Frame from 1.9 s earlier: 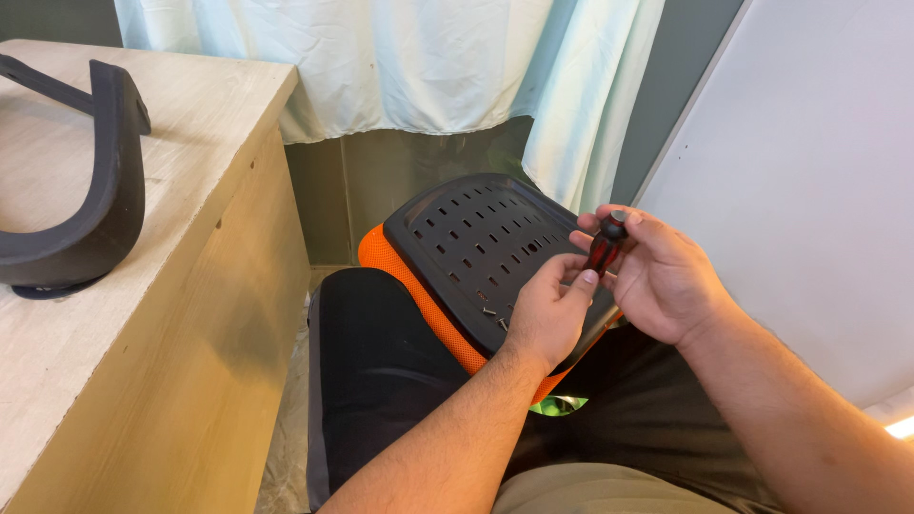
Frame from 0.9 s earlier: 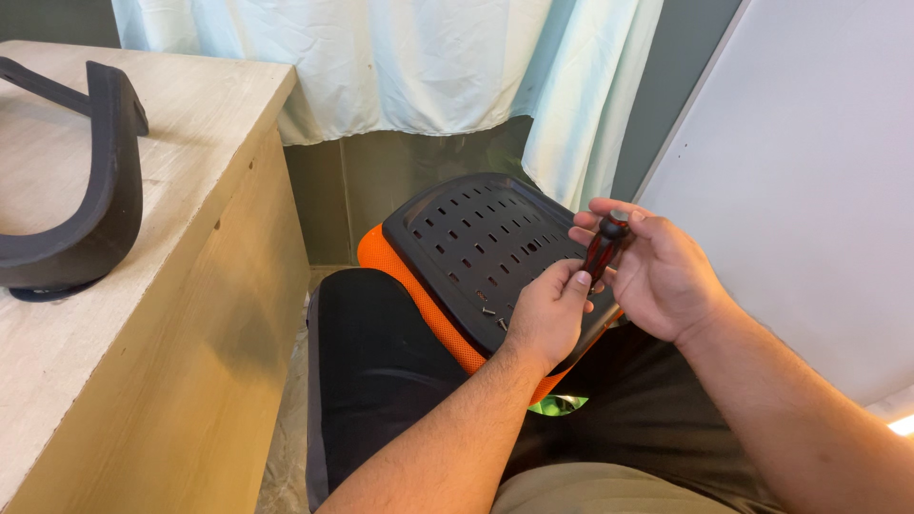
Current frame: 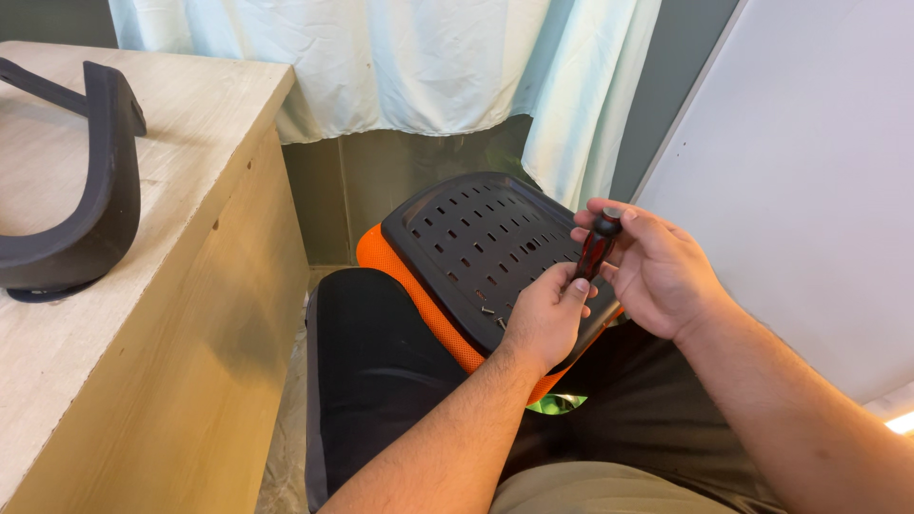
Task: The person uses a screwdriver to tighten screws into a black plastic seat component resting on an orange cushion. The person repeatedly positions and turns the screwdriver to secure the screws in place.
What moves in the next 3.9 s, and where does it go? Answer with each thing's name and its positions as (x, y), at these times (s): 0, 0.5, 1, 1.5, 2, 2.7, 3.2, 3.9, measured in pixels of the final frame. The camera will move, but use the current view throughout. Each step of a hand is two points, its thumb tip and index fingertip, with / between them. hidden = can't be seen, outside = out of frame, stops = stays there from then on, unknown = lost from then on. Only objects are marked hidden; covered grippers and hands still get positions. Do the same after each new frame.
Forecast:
red and black screwdriver: (594, 251) (593, 253) (592, 259) (588, 254) (581, 268) (589, 281) (590, 279) (584, 265)
left hand: (589, 282)/(590, 274) (590, 286)/(590, 282) (591, 291)/(583, 286) (587, 285)/(587, 275) (594, 339)/(572, 315) (585, 375)/(558, 325) (587, 369)/(560, 322) (590, 286)/(579, 276)
right hand: (627, 214)/(600, 207) (626, 217)/(605, 211) (611, 222)/(606, 214) (616, 224)/(598, 202) (605, 240)/(586, 220) (595, 252)/(591, 236) (595, 251)/(594, 233) (596, 225)/(589, 224)

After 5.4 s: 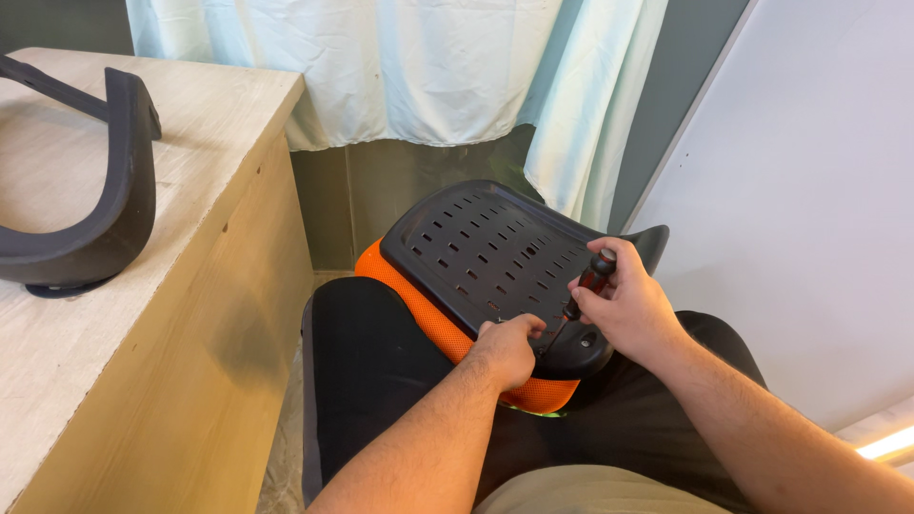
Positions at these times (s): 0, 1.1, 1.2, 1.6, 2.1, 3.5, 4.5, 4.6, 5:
red and black screwdriver: (583, 293) (563, 298) (562, 297) (556, 294) stops
left hand: (512, 360)/(539, 328) (530, 352)/(528, 349) (533, 350)/(529, 349) (535, 350)/(527, 355) (537, 351)/(524, 357) (527, 357)/(522, 353) (519, 358)/(524, 348) (515, 359)/(524, 348) (511, 358)/(525, 346)
right hand: (577, 287)/(592, 250) (560, 295)/(573, 257) (558, 295)/(570, 256) (554, 298)/(558, 258) (550, 298)/(543, 251) (558, 265)/(545, 250) (566, 258)/(546, 239) stops

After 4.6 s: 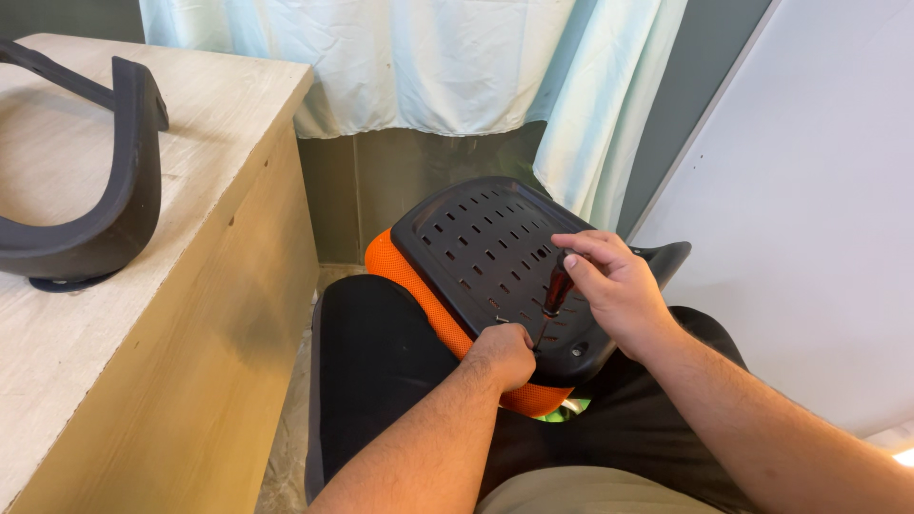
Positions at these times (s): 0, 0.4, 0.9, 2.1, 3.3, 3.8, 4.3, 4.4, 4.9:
red and black screwdriver: (557, 293) (562, 292) (562, 281) (578, 281) (571, 283) stops
left hand: (521, 359)/(530, 347) (516, 357)/(531, 345) (564, 308)/(568, 285) (570, 301)/(573, 297) (554, 307)/(561, 297) (559, 312)/(556, 304) stops
right hand: (572, 258)/(557, 241) (573, 254)/(560, 238) (580, 253)/(560, 236) (600, 245)/(583, 228) (600, 247)/(581, 233) (588, 253)/(571, 240) (591, 255)/(575, 235) (587, 255)/(570, 240) (584, 257)/(567, 233)

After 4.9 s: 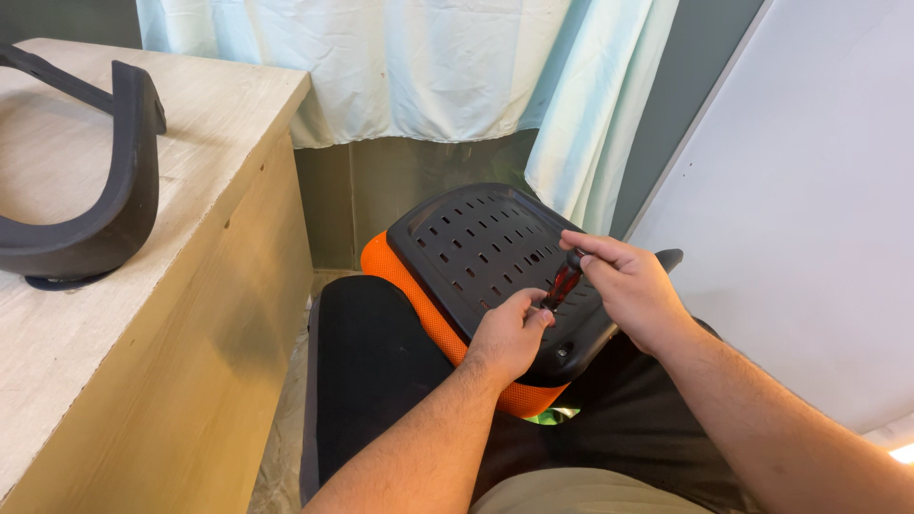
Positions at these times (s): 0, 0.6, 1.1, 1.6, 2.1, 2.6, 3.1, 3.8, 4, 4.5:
left hand: (552, 314)/(548, 302) (524, 354)/(522, 348) (520, 352)/(527, 345) (516, 353)/(528, 344) (518, 349)/(529, 348) (526, 351)/(531, 346) stops

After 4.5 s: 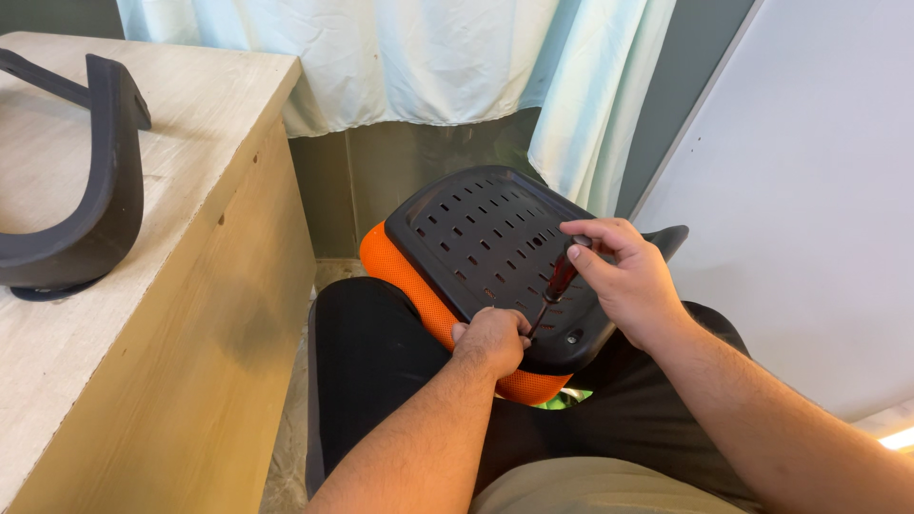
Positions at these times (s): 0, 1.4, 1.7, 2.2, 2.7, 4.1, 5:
left hand: (525, 342)/(531, 334) (532, 341)/(537, 337) (532, 341)/(533, 335) (529, 338)/(534, 336) (539, 362)/(544, 361) (527, 354)/(528, 347) (565, 296)/(561, 277)
right hand: (576, 248)/(562, 228) (566, 249)/(558, 225) (575, 240)/(562, 224) (582, 232)/(561, 223) (576, 237)/(563, 224) (579, 247)/(560, 226) (594, 234)/(573, 224)

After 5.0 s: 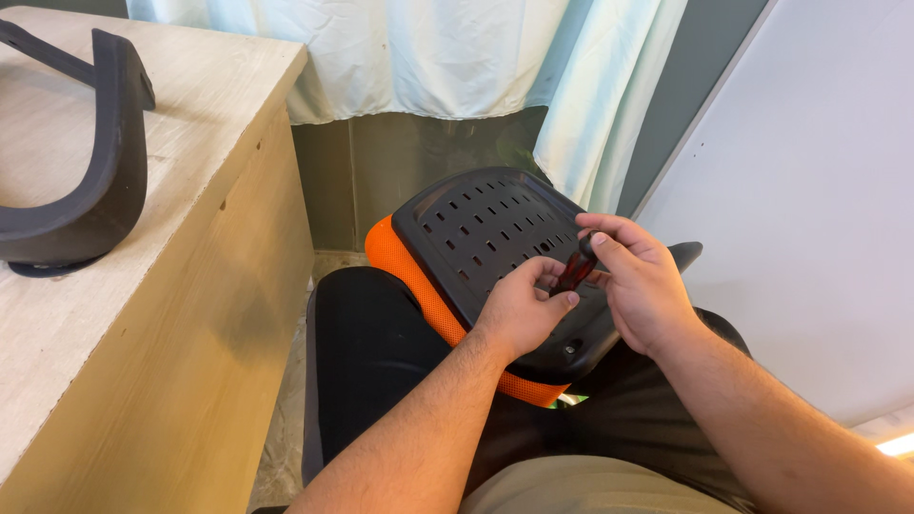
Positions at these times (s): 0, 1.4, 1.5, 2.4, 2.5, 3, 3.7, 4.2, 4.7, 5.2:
left hand: (570, 294)/(565, 276) (523, 343)/(532, 335) (527, 343)/(533, 337) (528, 344)/(531, 335) stops
right hand: (602, 233)/(581, 222) (590, 243)/(576, 225) (593, 239)/(574, 226) (587, 240)/(579, 220) (593, 241)/(579, 222) (586, 239)/(576, 222) (589, 242)/(573, 224) stops

